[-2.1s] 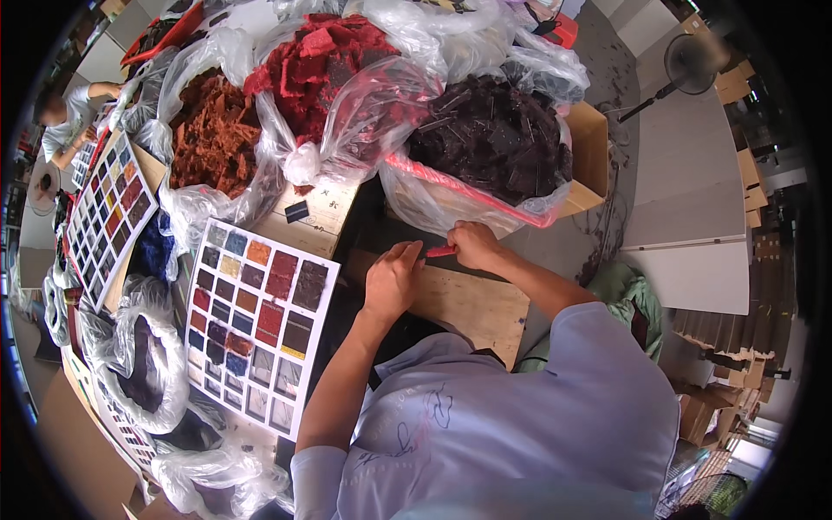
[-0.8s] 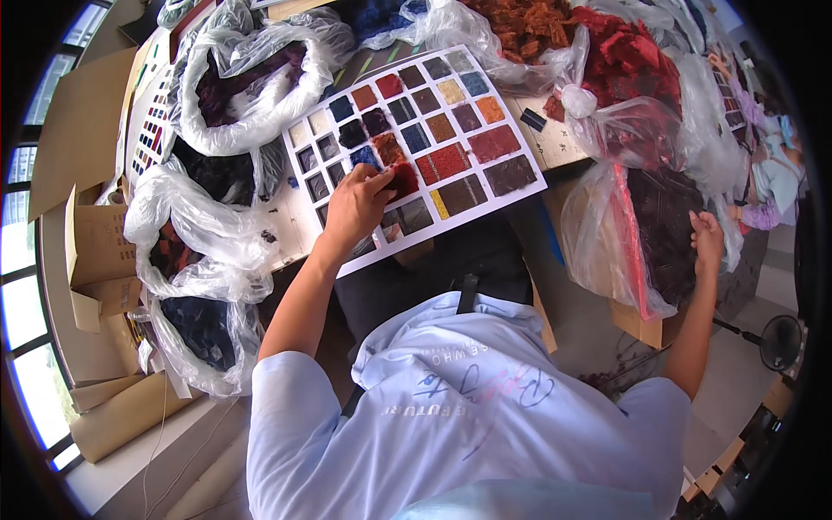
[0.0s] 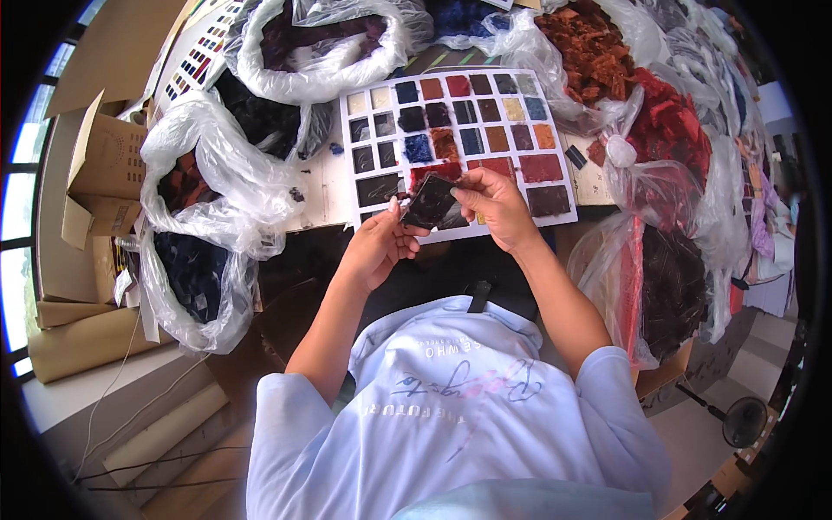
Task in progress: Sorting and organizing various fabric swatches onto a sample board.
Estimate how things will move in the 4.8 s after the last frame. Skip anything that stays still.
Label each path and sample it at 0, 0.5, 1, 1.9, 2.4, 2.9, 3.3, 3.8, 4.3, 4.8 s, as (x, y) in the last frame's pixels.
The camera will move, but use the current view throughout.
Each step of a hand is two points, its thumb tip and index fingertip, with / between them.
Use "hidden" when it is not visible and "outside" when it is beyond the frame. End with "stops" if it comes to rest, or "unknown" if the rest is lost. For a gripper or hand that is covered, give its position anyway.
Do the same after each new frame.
white swatch sample board: (455, 149) (455, 149) (455, 149) (455, 149) (455, 149) (455, 149) (455, 149) (524, 181) (690, 121) (686, 114)
large red fabric swatch: (435, 175) (435, 175) (435, 175) (435, 175) (435, 175) (435, 175) (435, 175) (530, 204) (709, 144) (693, 129)
large dark brown fabric swatch: (430, 201) (311, 285) (327, 309) (351, 254) (443, 215) (441, 219) (443, 218) (559, 240) (724, 180) (702, 152)
left hand: (391, 202)/(414, 220) (285, 288)/(293, 286) (310, 334)/(288, 317) (325, 249)/(332, 242) (425, 215)/(418, 206) (431, 231)/(435, 220) (360, 211)/(350, 200) (428, 273)/(427, 279) (455, 29)/(454, 36) (456, 10)/(457, 23)
right hand: (456, 192)/(455, 188) (317, 276)/(327, 274) (325, 299)/(331, 298) (391, 232)/(384, 225) (476, 232)/(475, 214) (463, 225)/(462, 223) (477, 261)/(480, 249) (564, 248)/(566, 221) (726, 187)/(723, 179) (664, 225)/(655, 226)

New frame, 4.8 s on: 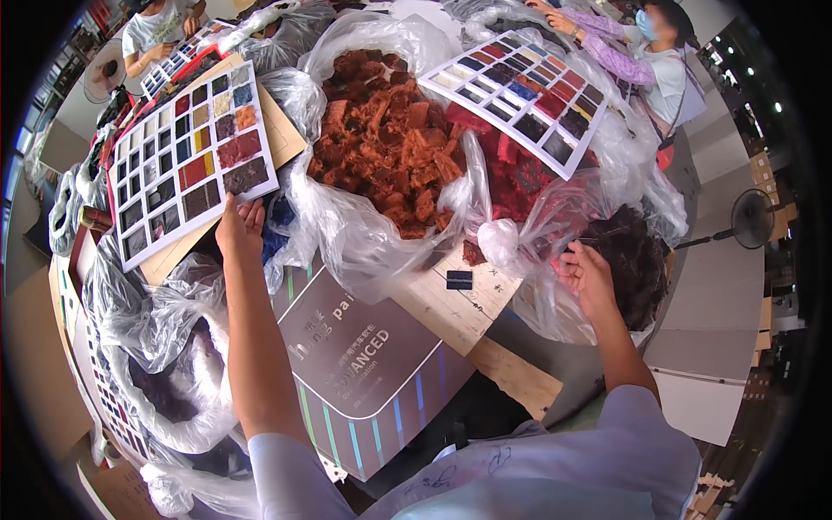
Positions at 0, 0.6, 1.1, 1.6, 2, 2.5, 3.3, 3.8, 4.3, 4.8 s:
white swatch sample board: (189, 159) (226, 296) (360, 365) (347, 368) stops
small navy fabric swatch: hidden hidden hidden hidden outside outside (334, 497) (264, 385) (264, 359) (268, 370)
small rust fabric swatch: hidden hidden hidden hidden hidden (188, 484) (351, 482) (292, 341) (278, 337) (282, 351)
left hand: (230, 192)/(242, 197) (277, 346)/(290, 345) (395, 480)/(396, 475) (289, 519)/outside outside (186, 474)/(186, 479) (345, 478)/(340, 478) (261, 382)/(245, 367) (253, 354)/(245, 350) (270, 369)/(262, 363)
right hand: (581, 246)/(571, 246) (369, 300)/(344, 289) (490, 311)/(464, 292) (460, 250)/(453, 229) (479, 258)/(473, 240) (486, 305)/(478, 291) (356, 468)/(347, 462) (294, 338)/(298, 328) (280, 330)/(268, 314) (295, 342)/(282, 333)

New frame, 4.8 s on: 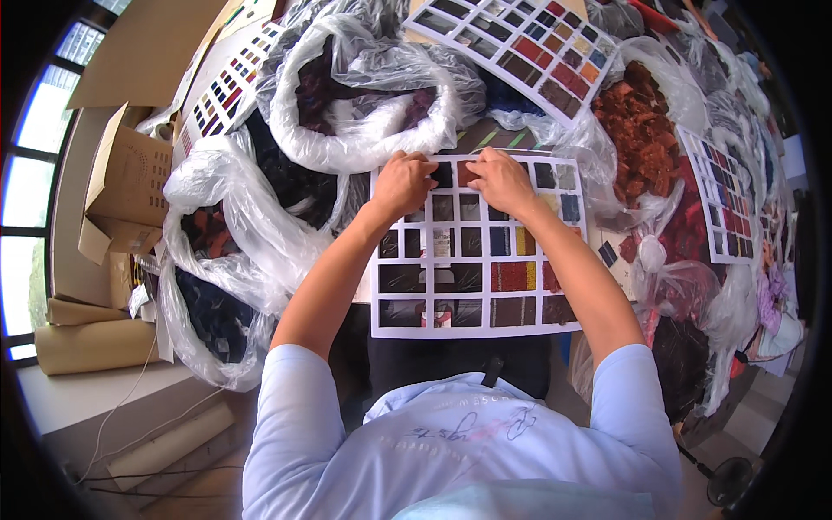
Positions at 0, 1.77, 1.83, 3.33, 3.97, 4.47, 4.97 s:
small black fabric swatch: hidden (321, 218) (322, 219) (307, 361) (318, 283) (287, 362) (307, 338)
small dark purple fabric swatch: hidden hidden hidden (352, 326) (423, 280) (391, 307) (362, 331)
left hand: (437, 180)/(434, 172) (330, 223)/(328, 223) (329, 224)/(327, 225) (313, 362)/(309, 354) (310, 295)/(310, 288) (283, 362)/(276, 350) (313, 343)/(310, 336)
right hand: (474, 184)/(473, 170) (428, 90)/(431, 74) (435, 95)/(439, 77) (371, 317)/(361, 301) (439, 281)/(424, 245) (349, 389)/(320, 376) (383, 327)/(374, 313)

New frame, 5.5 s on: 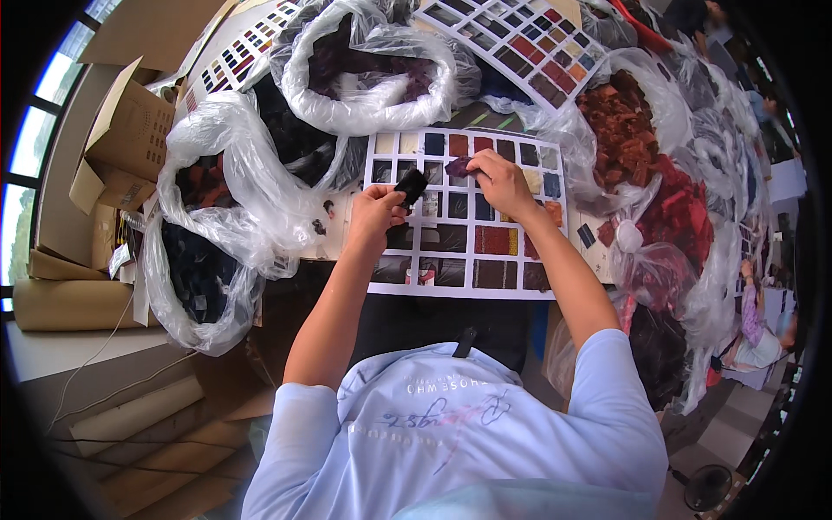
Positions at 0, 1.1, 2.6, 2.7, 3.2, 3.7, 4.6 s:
small black fabric swatch: (411, 187) (434, 171) stops
small blue fabric swatch: hidden hidden (475, 78) (464, 86) (320, 220) (295, 307) (405, 211)
small orange-brown fabric swatch: hidden hidden hidden hidden hidden (615, 164) (461, 203)
left hand: (401, 193)/(395, 191) (423, 181)/(424, 176) (458, 86)/(466, 75) (441, 94)/(449, 81) (305, 233)/(304, 220) (297, 314)/(294, 309) (401, 206)/(400, 199)
right hand: (479, 172)/(473, 167) (460, 187)/(461, 189) (607, 141)/(610, 139) (622, 148)/(625, 146) (613, 161)/(606, 148) (616, 169)/(614, 159) (469, 206)/(472, 202)

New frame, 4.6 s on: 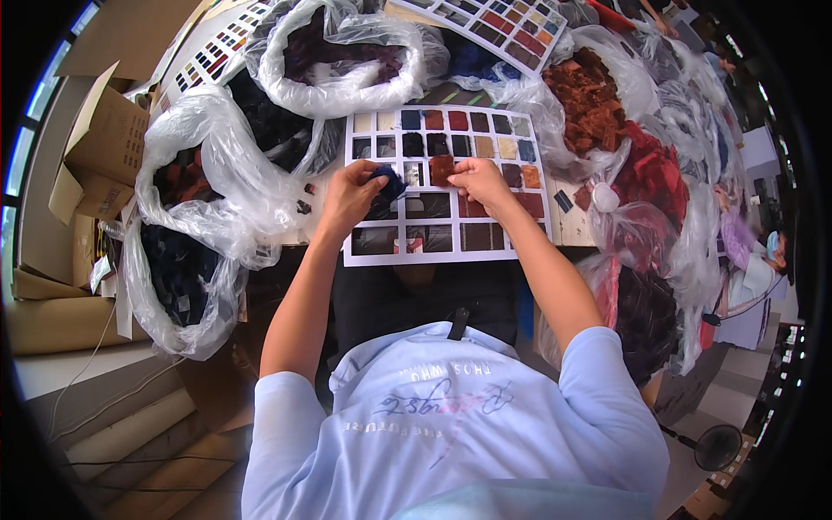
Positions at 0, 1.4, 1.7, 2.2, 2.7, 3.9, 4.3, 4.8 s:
small blue fabric swatch: (387, 182) hidden hidden hidden (418, 171) stops
large red fabric swatch: hidden hidden (621, 167) (605, 165) (563, 180) (438, 182) (407, 209) (431, 206)
large dark brown fabric swatch: hidden hidden hidden hidden (648, 279) (532, 207) (429, 243) (429, 238)
left hand: (382, 180)/(381, 174) (574, 193)/(573, 190) (622, 174)/(616, 164) (596, 161)/(592, 163) (549, 180)/(547, 181) (417, 185)/(413, 185) (388, 201)/(388, 204) (415, 202)/(407, 194)
right hand: (448, 178)/(450, 175) (584, 308)/(585, 305) (587, 339)/(587, 338) (654, 295)/(659, 293) (646, 281)/(652, 280) (541, 215)/(542, 203) (444, 264)/(440, 258) (443, 258)/(437, 252)

